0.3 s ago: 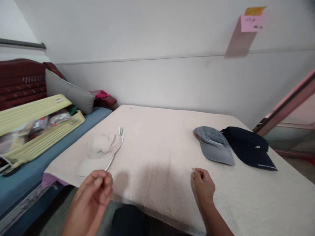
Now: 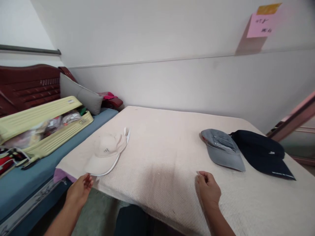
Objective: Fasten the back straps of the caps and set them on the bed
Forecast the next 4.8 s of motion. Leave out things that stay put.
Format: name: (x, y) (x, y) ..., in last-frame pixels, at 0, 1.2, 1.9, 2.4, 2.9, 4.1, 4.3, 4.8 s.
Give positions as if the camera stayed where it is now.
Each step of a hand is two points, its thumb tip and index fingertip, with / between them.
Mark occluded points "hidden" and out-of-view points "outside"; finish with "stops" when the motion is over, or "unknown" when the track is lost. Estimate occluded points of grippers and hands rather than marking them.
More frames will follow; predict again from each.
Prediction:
beige baseball cap: (106, 151) (112, 144) (182, 184) (178, 199) (182, 217) (181, 220) stops
left hand: (91, 175)/(89, 175) (105, 155)/(104, 155) (179, 201)/(180, 193) (170, 165)/(183, 171) (183, 199)/(189, 191) (184, 180)/(188, 177) (184, 180)/(188, 179) (185, 179)/(188, 181)
right hand: (200, 175)/(200, 174) (198, 175)/(197, 173) (214, 167)/(209, 164) (214, 202)/(200, 185) (200, 187)/(195, 189) (214, 172)/(210, 172) (208, 171)/(204, 176) (195, 178)/(198, 185)

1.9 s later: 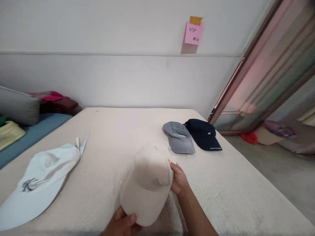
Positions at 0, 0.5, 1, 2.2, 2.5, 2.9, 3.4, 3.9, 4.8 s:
beige baseball cap: (148, 184) (145, 202) (148, 219) (145, 218) (145, 219) (143, 220) (144, 223) (143, 224) (143, 226)
left hand: (135, 211)/(140, 198) (123, 173)/(138, 176) (139, 208)/(146, 195) (142, 183)/(147, 178) (142, 184)/(146, 180) (142, 183)/(145, 184) (142, 184)/(144, 184) (142, 185)/(146, 184) (142, 188)/(144, 193)
right hand: (168, 160)/(165, 158) (165, 199)/(155, 184) (155, 187)/(152, 190) (168, 166)/(165, 166) (163, 166)/(161, 173) (151, 178)/(155, 184) (151, 181)/(153, 186) (151, 181)/(153, 186) (148, 190)/(150, 194)

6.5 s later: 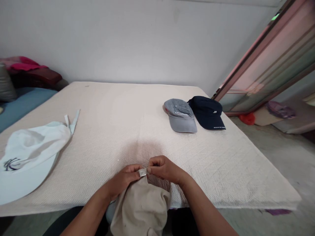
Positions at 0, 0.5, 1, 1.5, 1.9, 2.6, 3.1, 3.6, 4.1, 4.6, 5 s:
left hand: (144, 173)/(146, 176) (143, 175)/(145, 176) (144, 169)/(146, 173) (144, 169)/(147, 175) (144, 172)/(147, 176) (143, 172)/(149, 170) (143, 172)/(143, 172) (143, 174)/(143, 174) (144, 176)/(142, 175) stops
right hand: (148, 171)/(153, 174) (147, 171)/(152, 174) (148, 169)/(152, 171) (147, 171)/(151, 173) (147, 173)/(150, 174) (146, 168)/(145, 165) (148, 166)/(151, 176) (150, 170)/(151, 169) (151, 169)/(154, 170) (150, 176)/(153, 176) (148, 175)/(150, 176)

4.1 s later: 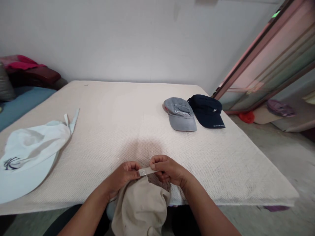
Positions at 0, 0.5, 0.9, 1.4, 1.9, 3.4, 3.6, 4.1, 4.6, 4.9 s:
left hand: (144, 174)/(142, 174) (143, 176)/(142, 175) (145, 175)/(142, 175) (146, 177)/(144, 175) (146, 177)/(146, 173) (146, 181)/(143, 177) (147, 181)/(143, 179) (142, 170)/(142, 178) (142, 168)/(143, 177) (142, 174)/(148, 174)
right hand: (151, 168)/(154, 169) (150, 174)/(153, 175) (148, 174)/(150, 174) (148, 173)/(146, 170) (150, 170)/(147, 170) (147, 175)/(153, 180) (145, 177)/(153, 182) (144, 177)/(153, 182) (148, 170)/(152, 174) (156, 159)/(159, 163)

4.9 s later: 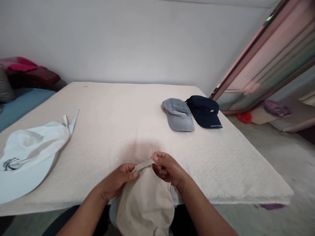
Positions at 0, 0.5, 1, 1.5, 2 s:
beige baseball cap: (145, 203) (141, 185) (150, 178) (125, 148) (124, 124)
left hand: (140, 173)/(146, 173) (123, 148)/(132, 149) (131, 166)/(140, 164) (105, 142)/(108, 134) (100, 140)/(109, 135)
right hand: (154, 158)/(157, 163) (156, 154)/(155, 156) (167, 139)/(167, 142) (155, 150)/(147, 151) (148, 140)/(144, 136)

